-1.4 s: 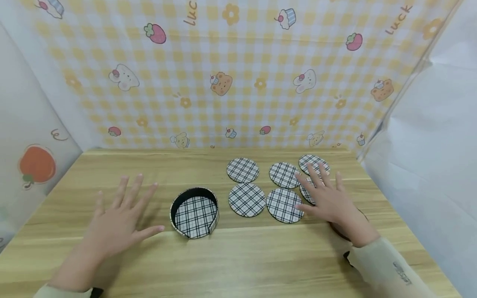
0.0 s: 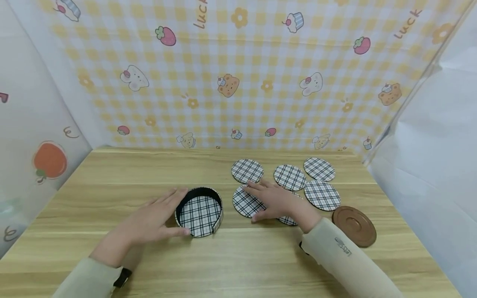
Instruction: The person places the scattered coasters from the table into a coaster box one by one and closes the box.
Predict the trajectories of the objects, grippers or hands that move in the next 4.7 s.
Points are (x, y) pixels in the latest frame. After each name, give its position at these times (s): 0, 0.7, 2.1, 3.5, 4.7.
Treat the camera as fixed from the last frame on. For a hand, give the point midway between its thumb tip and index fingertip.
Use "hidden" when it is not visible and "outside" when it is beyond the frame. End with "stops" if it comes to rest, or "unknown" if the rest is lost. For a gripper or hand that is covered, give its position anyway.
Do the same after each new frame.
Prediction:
round black-and-white plaid coaster: (250, 201) (250, 201) (248, 204) (201, 207) (200, 214)
right hand: (244, 204) (242, 206) (243, 209) (197, 213) (199, 210)

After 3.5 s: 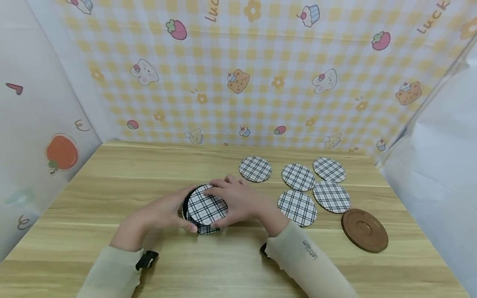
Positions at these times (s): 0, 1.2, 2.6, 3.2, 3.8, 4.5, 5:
right hand: (204, 210) (206, 207) (244, 176) (248, 172) (249, 172) (252, 175) (256, 175)

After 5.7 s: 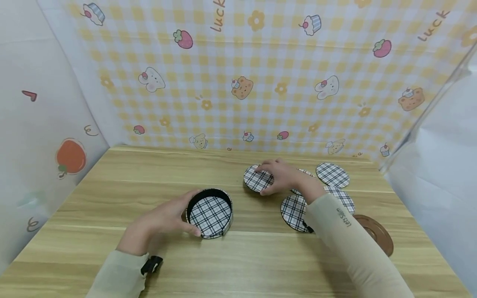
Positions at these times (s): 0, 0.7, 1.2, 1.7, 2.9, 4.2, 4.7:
round black-and-white plaid coaster: (259, 179) (241, 185) (223, 196) (210, 206) (209, 214) stops
right hand: (255, 182) (236, 190) (219, 203) (206, 213) (213, 211) (292, 209) (297, 213)

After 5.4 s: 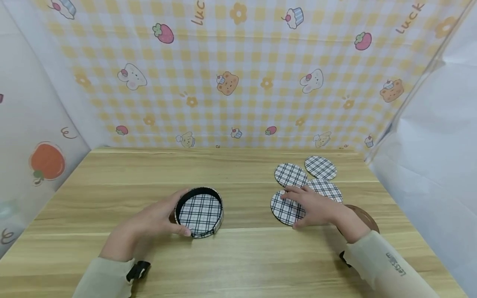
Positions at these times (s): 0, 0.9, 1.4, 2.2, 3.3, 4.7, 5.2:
round black-and-white plaid coaster: (289, 208) (291, 210) (288, 209) (274, 207) (238, 204) (198, 209) (196, 210)
right hand: (286, 213) (287, 216) (285, 214) (269, 213) (231, 210) (192, 216) (190, 217)

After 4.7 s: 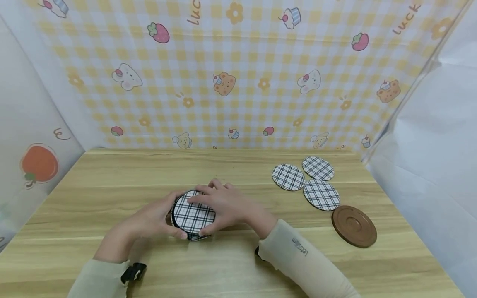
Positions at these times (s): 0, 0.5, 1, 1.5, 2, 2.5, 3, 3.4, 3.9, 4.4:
right hand: (189, 219) (187, 219) (193, 217) (214, 208) (243, 195) (262, 182) (274, 178) (279, 176) stops

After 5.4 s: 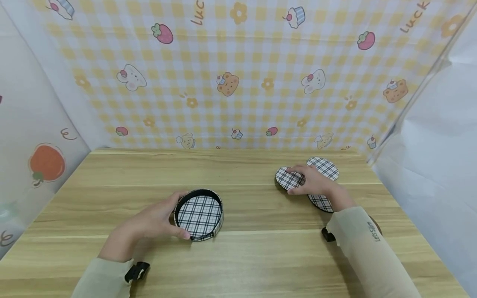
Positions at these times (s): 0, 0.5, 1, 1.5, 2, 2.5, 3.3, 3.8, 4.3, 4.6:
round black-and-white plaid coaster: (291, 180) (285, 180) (272, 183) (254, 187) (236, 192) (219, 200) (198, 209) (195, 212) (197, 217) (199, 214)
right hand: (285, 181) (279, 182) (266, 186) (248, 191) (230, 197) (213, 207) (191, 217) (188, 220) (193, 218) (201, 214)

